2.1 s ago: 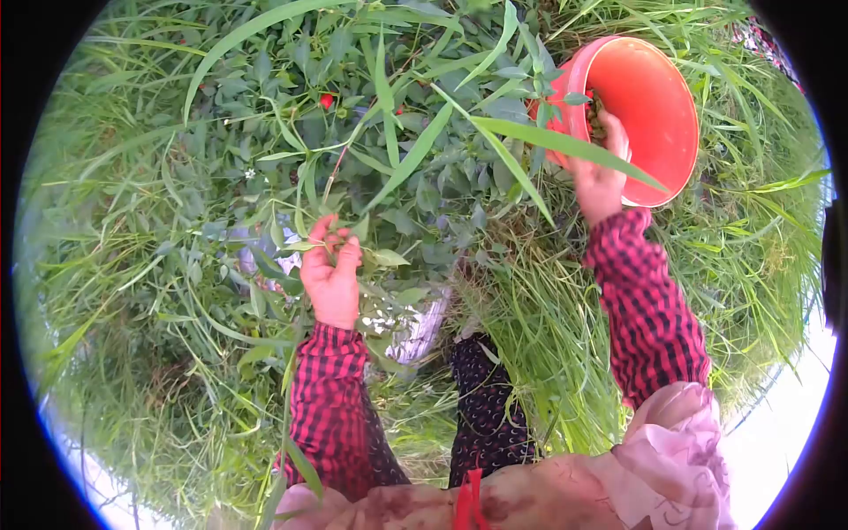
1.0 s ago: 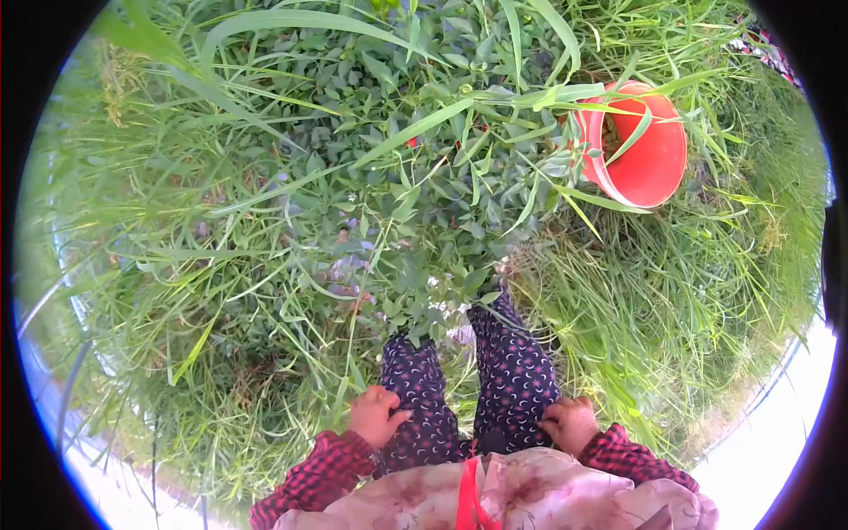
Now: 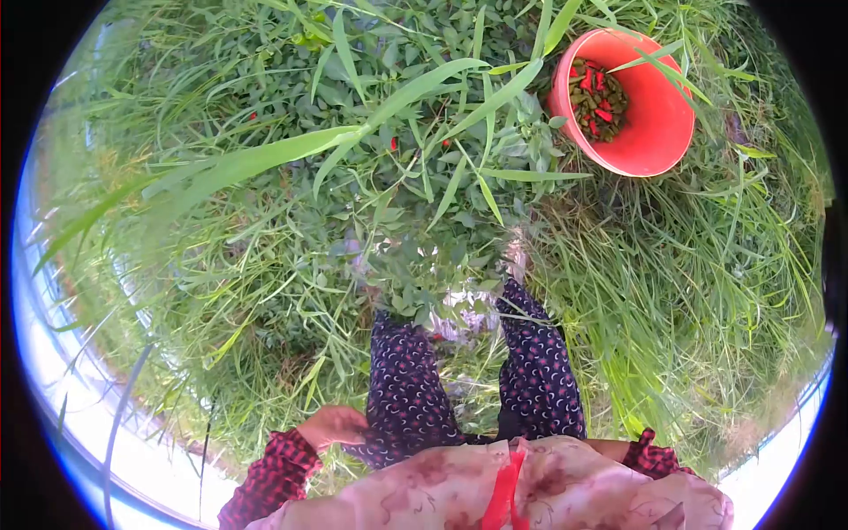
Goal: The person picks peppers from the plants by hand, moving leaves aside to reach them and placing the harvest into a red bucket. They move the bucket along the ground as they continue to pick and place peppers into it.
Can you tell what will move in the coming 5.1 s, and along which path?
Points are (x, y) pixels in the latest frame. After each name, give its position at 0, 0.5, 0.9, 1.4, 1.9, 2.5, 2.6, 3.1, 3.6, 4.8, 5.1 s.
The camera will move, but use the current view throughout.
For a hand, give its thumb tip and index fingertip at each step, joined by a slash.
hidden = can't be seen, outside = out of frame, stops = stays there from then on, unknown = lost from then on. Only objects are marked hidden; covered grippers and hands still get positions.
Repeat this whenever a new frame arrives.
small light green pepper: hidden hidden hidden hidden hidden hidden hidden hidden hidden (468, 148) (486, 144)
left hand: (362, 439)/(365, 426) (367, 404)/(347, 396) (341, 449)/(343, 407) (360, 431)/(342, 420) (342, 354)/(334, 354) (316, 338)/(316, 342) (300, 343)/(299, 347) (528, 175)/(550, 166) (434, 118)/(429, 101) (466, 184)/(477, 166) (478, 181)/(489, 163)
right hand: (565, 468)/(552, 470) (517, 480)/(508, 481) (497, 502)/(493, 489) (538, 476)/(526, 478) (476, 341)/(469, 336) (486, 235)/(482, 241) (520, 205)/(515, 212) (529, 207)/(532, 193) (528, 189)/(524, 181) (478, 165)/(476, 146) (494, 158)/(491, 150)

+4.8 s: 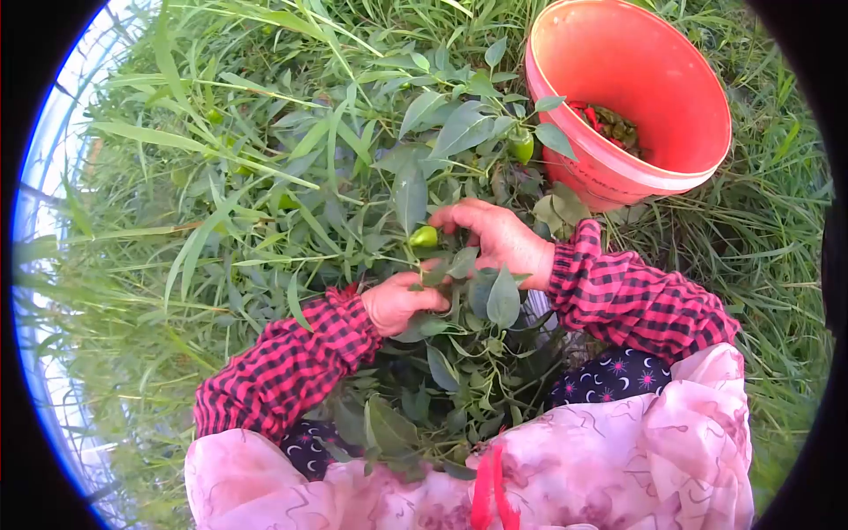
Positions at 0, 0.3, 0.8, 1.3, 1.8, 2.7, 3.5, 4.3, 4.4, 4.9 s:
small light green pepper: (424, 238) (442, 216) (552, 165) hidden hidden hidden hidden hidden hidden hidden
pointed green pepper: (521, 144) (521, 144) (521, 144) (521, 144) (521, 144) (521, 144) (532, 177) (507, 273) (515, 287) (660, 153)
left hand: (444, 304)/(461, 273) (465, 295)/(476, 262) (433, 264)/(446, 247) (415, 251)/(437, 250) (448, 274)/(458, 258) (464, 297)/(478, 285) (455, 257)/(450, 233) (482, 270)/(466, 260) (485, 299)/(465, 291) (446, 315)/(429, 310)
right hand: (450, 264)/(435, 233) (465, 236)/(458, 225) (545, 148)/(533, 160) (506, 303)/(494, 310) (476, 277)/(471, 264) (510, 303)/(501, 281) (510, 199)/(504, 176) (517, 292)/(521, 251) (529, 305)/(522, 277) (673, 164)/(645, 119)

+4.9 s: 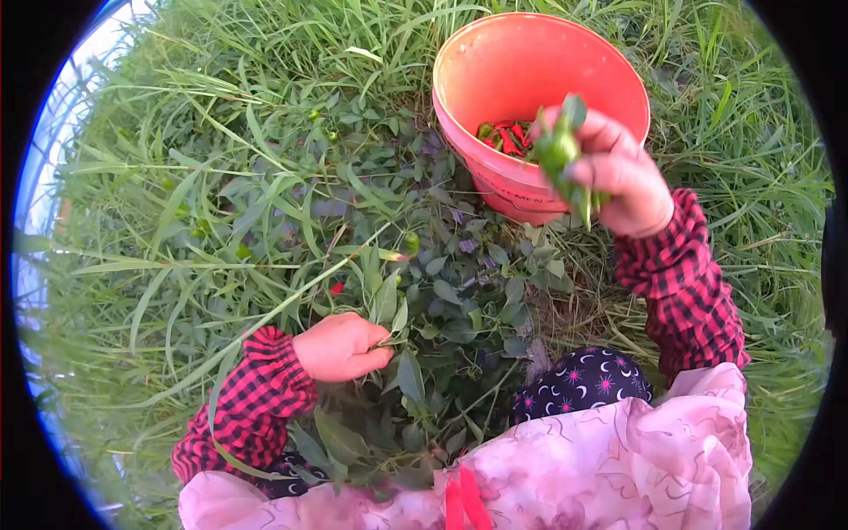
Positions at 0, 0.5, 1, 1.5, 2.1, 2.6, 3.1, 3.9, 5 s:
handful of dark green peppers: hidden (368, 292) (378, 272) (389, 306) (511, 81) hidden hidden hidden hidden
left hand: (387, 355)/(372, 353) (306, 310)/(298, 314) (283, 260)/(277, 283) (383, 326)/(406, 267) (280, 268)/(286, 257) (228, 248)/(236, 229) (222, 216)/(241, 198) (225, 166)/(243, 174) (310, 287)/(300, 281)
right hand: (577, 167)/(541, 128) (409, 248)/(428, 233) (401, 271)/(383, 259) (394, 323)/(394, 301) (510, 85)/(495, 47) (400, 296)/(390, 269) (395, 271)/(400, 256) (312, 250)/(321, 231) (345, 237)/(348, 233)

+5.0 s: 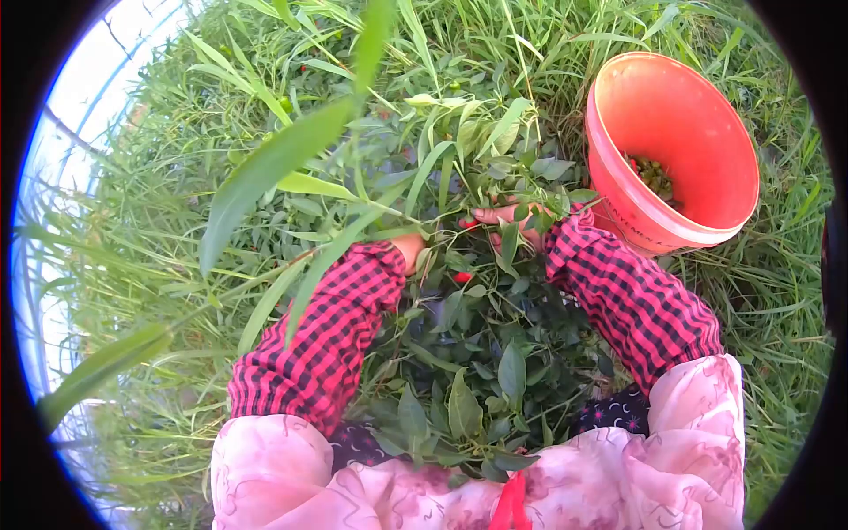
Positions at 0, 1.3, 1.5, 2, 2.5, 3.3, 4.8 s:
small red pepper: (469, 224) (469, 245) (477, 249) hidden hidden hidden (684, 191)
red chili pepper: hidden hidden hidden (401, 206) (396, 199) hidden (579, 336)
left hand: (410, 251)/(401, 243) (406, 201)/(404, 197) (395, 182)/(402, 183) (395, 189)/(402, 181) (410, 197)/(403, 200) (493, 208)/(509, 158) (623, 310)/(619, 288)
right hand: (476, 213)/(476, 211) (469, 243)/(468, 250) (482, 228)/(475, 234) (508, 228)/(487, 234) (503, 216)/(494, 224) (579, 130)/(569, 125) (660, 179)/(645, 152)

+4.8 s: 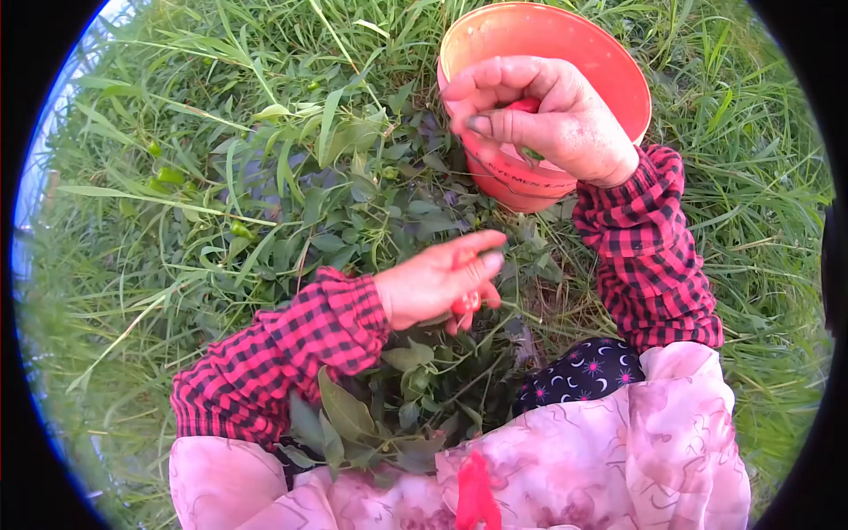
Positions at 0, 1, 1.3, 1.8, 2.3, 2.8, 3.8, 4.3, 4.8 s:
red chili pepper: (465, 305) (345, 276) hidden hidden hidden (417, 286) (429, 259) (413, 280) (395, 303)
handful of light green peppers: hidden hidden hidden hidden hidden hidden (476, 218) (495, 222) (487, 253)
left hand: (502, 265)/(502, 242) (335, 284)/(329, 274) (363, 275)/(350, 269) (360, 276)/(361, 268) (330, 243)/(348, 243) (435, 260)/(459, 235) (440, 213)/(430, 212) (464, 249)/(450, 262) (432, 256)/(427, 259)
right hand: (486, 103)/(462, 81) (481, 128)/(481, 126) (458, 342)/(457, 317) (444, 275)/(453, 285) (480, 276)/(475, 267) (471, 253)/(468, 250) (464, 266)/(450, 219) (468, 261)/(463, 238) (520, 221)/(502, 223)

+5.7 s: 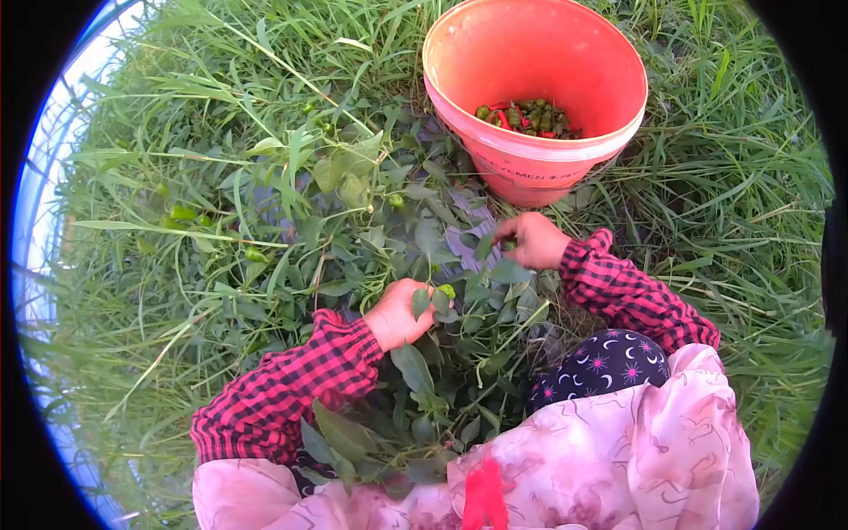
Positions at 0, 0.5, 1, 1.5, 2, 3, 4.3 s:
handful of light green peppers: (506, 245) (480, 288) (513, 219) (559, 107) hidden hidden hidden
left hand: (439, 306)/(446, 303) (461, 320)/(445, 325) (468, 330)/(459, 328) (450, 359)/(440, 353) (453, 190)/(444, 172) (349, 253)/(355, 222) (298, 250)/(326, 246)
right hand: (499, 261)/(499, 251) (469, 312)/(460, 300) (459, 317)/(461, 322) (542, 123)/(553, 91) (506, 148)/(520, 141) (501, 227)/(499, 222) (422, 174)/(420, 179)

